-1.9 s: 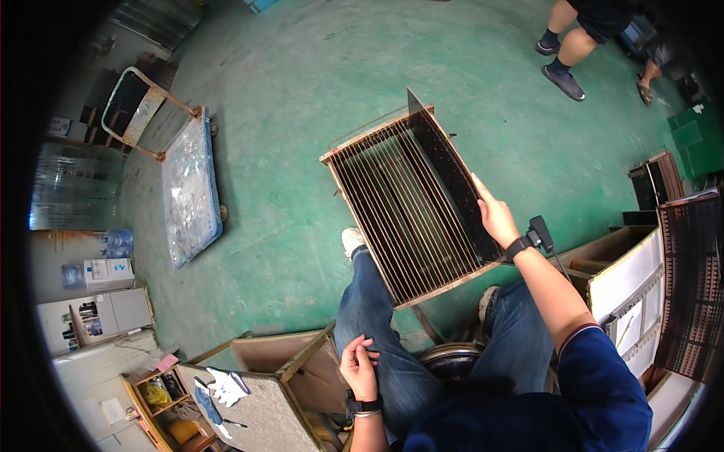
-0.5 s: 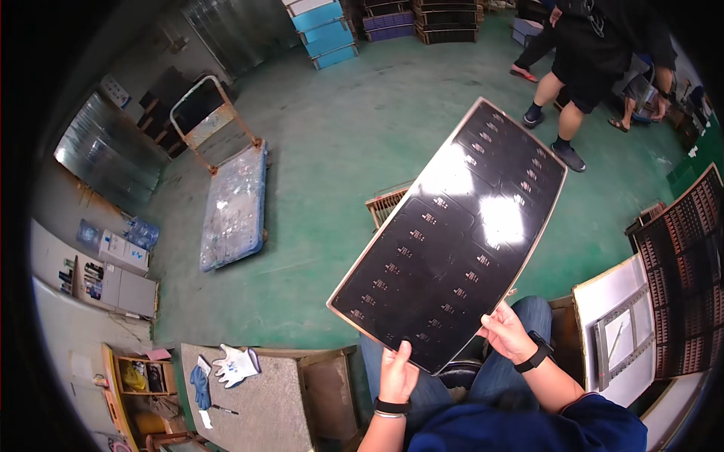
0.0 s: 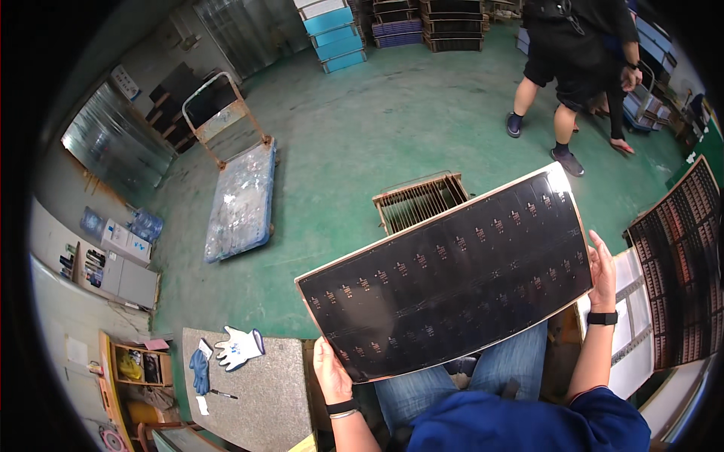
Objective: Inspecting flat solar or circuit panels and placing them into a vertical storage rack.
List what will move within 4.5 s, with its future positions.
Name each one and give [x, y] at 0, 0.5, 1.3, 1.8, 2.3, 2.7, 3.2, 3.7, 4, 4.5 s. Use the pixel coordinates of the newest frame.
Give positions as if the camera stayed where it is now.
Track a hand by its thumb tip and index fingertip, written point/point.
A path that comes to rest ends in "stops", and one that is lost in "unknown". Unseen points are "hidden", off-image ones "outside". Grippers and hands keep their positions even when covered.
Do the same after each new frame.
black circuit panel with copper edge: [452, 282] [488, 331] [490, 300] [474, 222] [505, 164] [473, 215] [469, 216] [469, 218] [469, 224] hidden
left hand: [326, 341]/[329, 333] [334, 348]/[330, 341] [343, 340]/[340, 320] [397, 331]/[395, 315] [389, 334]/[392, 328] stops
right hand: [603, 242]/[590, 229] [606, 247]/[599, 240] [607, 243]/[592, 227] [489, 316]/[479, 298] [531, 237]/[533, 228] [501, 250]/[500, 238] [496, 249]/[494, 227] [493, 248]/[492, 228] [482, 265]/[474, 249] [484, 267]/[480, 262]

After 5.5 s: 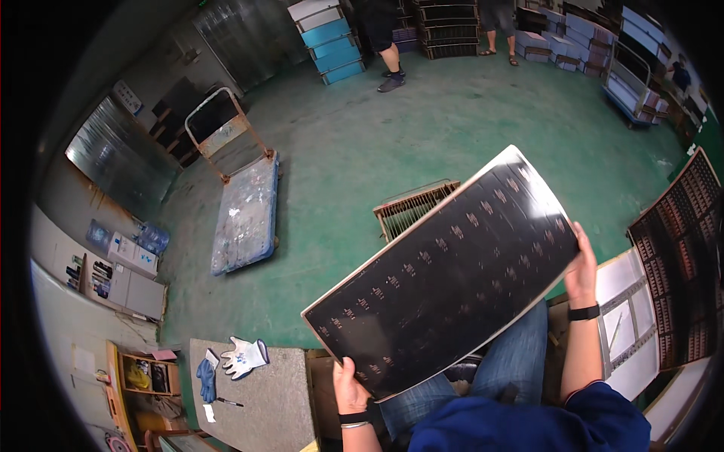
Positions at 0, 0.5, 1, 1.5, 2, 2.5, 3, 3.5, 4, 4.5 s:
black circuit panel with copper edge: [450, 277] [477, 315] [479, 314] [484, 307] [485, 255] [490, 200] [473, 222] [464, 225] [459, 231] hidden
left hand: [346, 356]/[350, 341] [330, 361]/[329, 356] [337, 362]/[335, 350] [337, 361]/[333, 344] [391, 351]/[389, 337] [387, 345]/[390, 339] [383, 341]/[386, 337] [383, 341]/[386, 339] stops
right hand: [585, 233]/[574, 220] [596, 252]/[597, 248] [601, 245]/[582, 241] [604, 246]/[582, 235] [531, 311]/[500, 298] [515, 251]/[519, 238] [496, 248]/[495, 235] [489, 247]/[488, 235] [472, 266]/[468, 254] [480, 263]/[481, 264]

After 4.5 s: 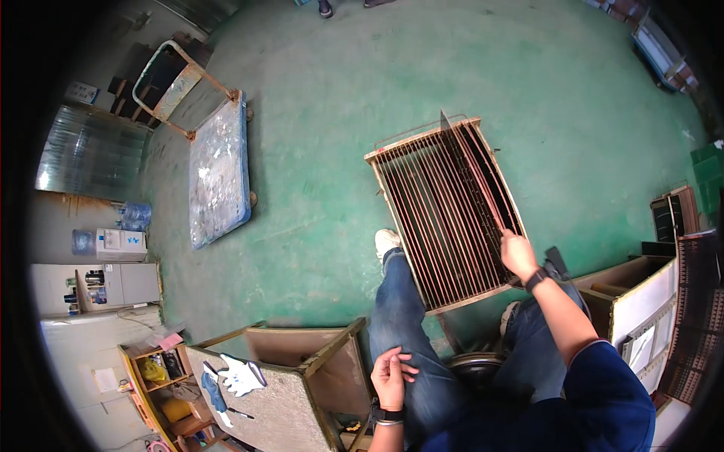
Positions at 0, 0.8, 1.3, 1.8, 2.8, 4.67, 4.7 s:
black circuit panel with copper edge: [477, 186] [490, 253] [495, 338] [512, 358] [526, 310] [482, 195] [482, 195]
left hand: [394, 356]/[398, 349] [414, 396]/[414, 374] [332, 400]/[335, 385] [350, 412]/[335, 405] [363, 394]/[353, 380] [401, 365]/[411, 360] [401, 366]/[410, 361]
right hand: [506, 239]/[506, 238] [589, 306]/[574, 291] [667, 328]/[663, 295] [674, 317]/[670, 306] [652, 327]/[637, 300] [487, 251]/[484, 241] [485, 253]/[483, 244]

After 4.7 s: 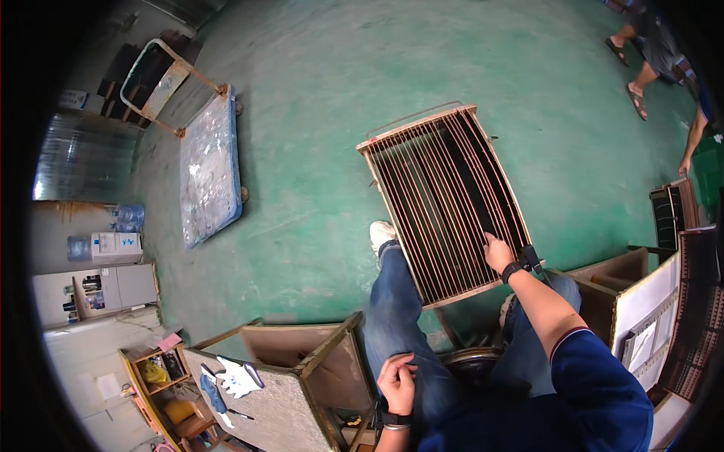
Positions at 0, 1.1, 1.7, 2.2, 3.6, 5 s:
black circuit panel with copper edge: [467, 198] [465, 266] [489, 363] [516, 385] [511, 319] [489, 180]
left hand: [401, 363]/[411, 358] [412, 389]/[409, 360] [324, 406]/[327, 388] [346, 407]/[337, 403] [349, 386]/[338, 374] [405, 357]/[414, 350]
right hand: [486, 243]/[485, 234] [546, 325]/[534, 306] [661, 310]/[654, 286] [673, 288]/[673, 274] [616, 310]/[598, 300] [521, 223]/[521, 206]

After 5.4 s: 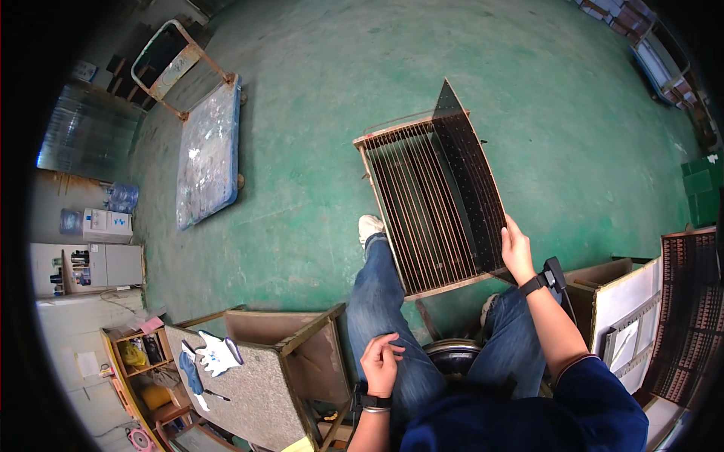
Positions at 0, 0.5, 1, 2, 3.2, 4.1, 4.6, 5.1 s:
black circuit panel with copper edge: hidden hidden [455, 185] [504, 280] [504, 327] [530, 336] [530, 328] [522, 305]
left hand: [386, 344]/[395, 337] [387, 348]/[396, 341] [390, 344]/[400, 339] [343, 372]/[348, 344] [298, 395]/[300, 375] [335, 368]/[333, 350] [341, 363]/[331, 336] [346, 353]/[336, 335]
right hand: [504, 228]/[505, 212] [475, 237]/[472, 218] [481, 237]/[480, 230] [650, 296]/[653, 268] [646, 327]/[645, 308] [658, 327]/[657, 294] [654, 325]/[650, 287] [613, 330]/[618, 296]

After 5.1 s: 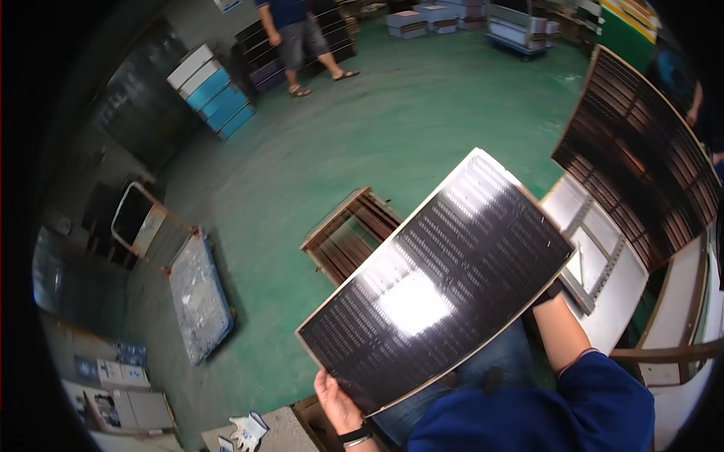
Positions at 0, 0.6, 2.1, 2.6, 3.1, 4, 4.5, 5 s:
black circuit panel with copper edge: [439, 285] [377, 198] [389, 239] hidden hidden hidden hidden hidden
black circuit panel with copper edge: hidden hidden [381, 251] [371, 240] [340, 230] [392, 313] [420, 321] [430, 307]
left hand: [333, 380]/[322, 370] [363, 360]/[369, 353] [365, 369]/[371, 362] [367, 368]/[373, 359] [371, 358]/[367, 340] [296, 413]/[289, 409] [313, 408]/[306, 398] [316, 404]/[306, 390]
right hand: [523, 249]/[511, 225] [425, 243]/[426, 228] [409, 275]/[403, 264] [407, 268]/[405, 266] [416, 281]/[407, 263] [530, 206]/[523, 197] [538, 191]/[516, 188] [540, 191]/[516, 180]

